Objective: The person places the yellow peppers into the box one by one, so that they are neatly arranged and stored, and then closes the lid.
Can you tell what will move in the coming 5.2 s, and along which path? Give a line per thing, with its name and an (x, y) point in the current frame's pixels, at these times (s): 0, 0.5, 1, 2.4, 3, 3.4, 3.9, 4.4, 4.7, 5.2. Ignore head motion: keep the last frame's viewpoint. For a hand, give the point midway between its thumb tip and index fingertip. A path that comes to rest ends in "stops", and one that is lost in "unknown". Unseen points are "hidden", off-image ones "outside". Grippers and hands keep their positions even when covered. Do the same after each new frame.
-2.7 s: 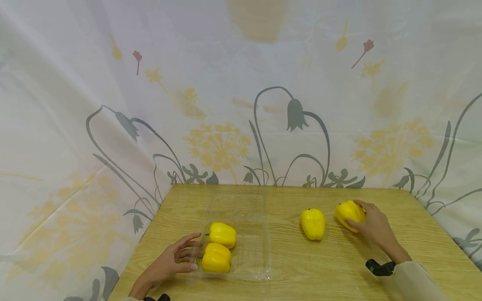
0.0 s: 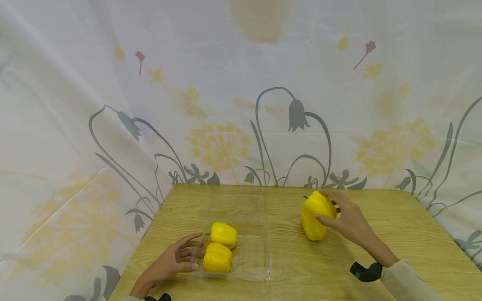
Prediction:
yellow bell pepper: (319, 207) (310, 210) (299, 213) (267, 225) (257, 229) (252, 232) (252, 235) stops
right hand: (317, 203) (308, 206) (298, 209) (267, 223) (256, 227) (252, 230) (250, 232) (251, 234) (251, 234) (253, 230)

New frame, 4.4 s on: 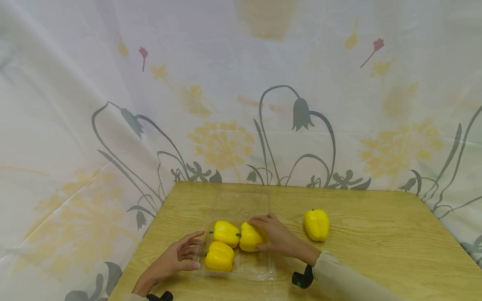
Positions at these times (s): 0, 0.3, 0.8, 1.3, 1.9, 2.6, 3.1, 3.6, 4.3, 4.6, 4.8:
right hand: (253, 233) (253, 233) (255, 230) (270, 221) (293, 215) (311, 215) (311, 217) (313, 218) (315, 217) stops

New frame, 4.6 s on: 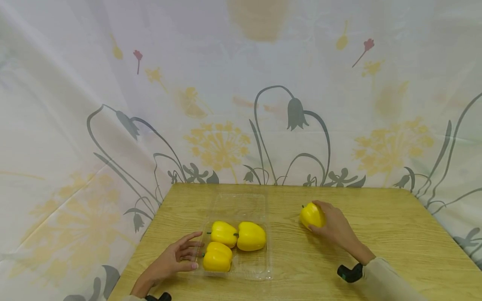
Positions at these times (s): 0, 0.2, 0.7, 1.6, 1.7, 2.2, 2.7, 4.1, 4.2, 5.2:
yellow bell pepper: (313, 217) (311, 216) (306, 214) (294, 217) (291, 218) (284, 222) (276, 227) (257, 249) (256, 251) (252, 258)
right hand: (312, 213) (311, 212) (306, 212) (295, 216) (293, 217) (285, 220) (278, 225) (256, 245) (255, 247) (250, 255)

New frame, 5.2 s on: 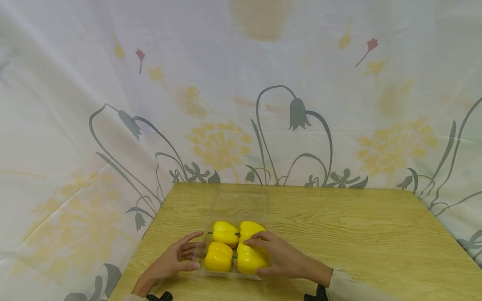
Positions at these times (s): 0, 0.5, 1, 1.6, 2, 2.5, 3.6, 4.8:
right hand: (251, 255) (250, 255) (249, 257) (251, 254) (261, 242) (268, 231) (274, 221) (272, 215)

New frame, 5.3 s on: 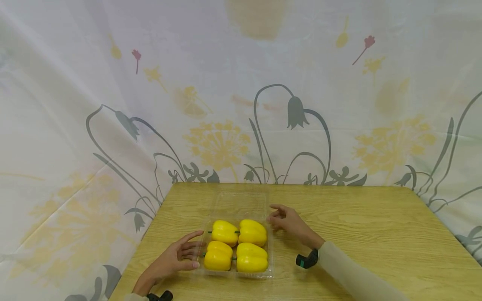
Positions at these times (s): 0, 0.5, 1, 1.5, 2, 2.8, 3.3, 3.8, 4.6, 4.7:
right hand: (271, 211) (271, 209) (271, 211) (271, 218) (274, 219) (273, 227) (273, 235) (275, 245) stops

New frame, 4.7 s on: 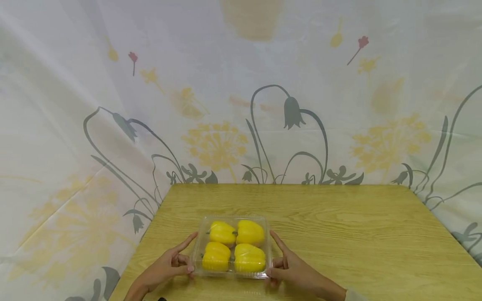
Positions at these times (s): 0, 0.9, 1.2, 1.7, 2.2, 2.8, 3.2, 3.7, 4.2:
yellow bell pepper: (251, 232) (251, 232) (251, 232) (251, 232) (251, 232) (253, 227) (261, 215) (273, 207) (277, 208)
yellow bell pepper: (250, 258) (250, 258) (250, 258) (250, 258) (250, 258) (253, 253) (261, 240) (274, 229) (277, 228)
clear plastic clamshell box: (233, 247) (234, 246) (234, 246) (235, 247) (235, 247) (236, 241) (244, 228) (259, 218) (263, 217)
left hand: (197, 247) (198, 250) (198, 249) (200, 250) (200, 250) (202, 245) (211, 232) (226, 220) (231, 220)
right hand: (272, 246) (269, 249) (270, 249) (270, 250) (270, 250) (272, 244) (280, 234) (293, 223) (296, 223)

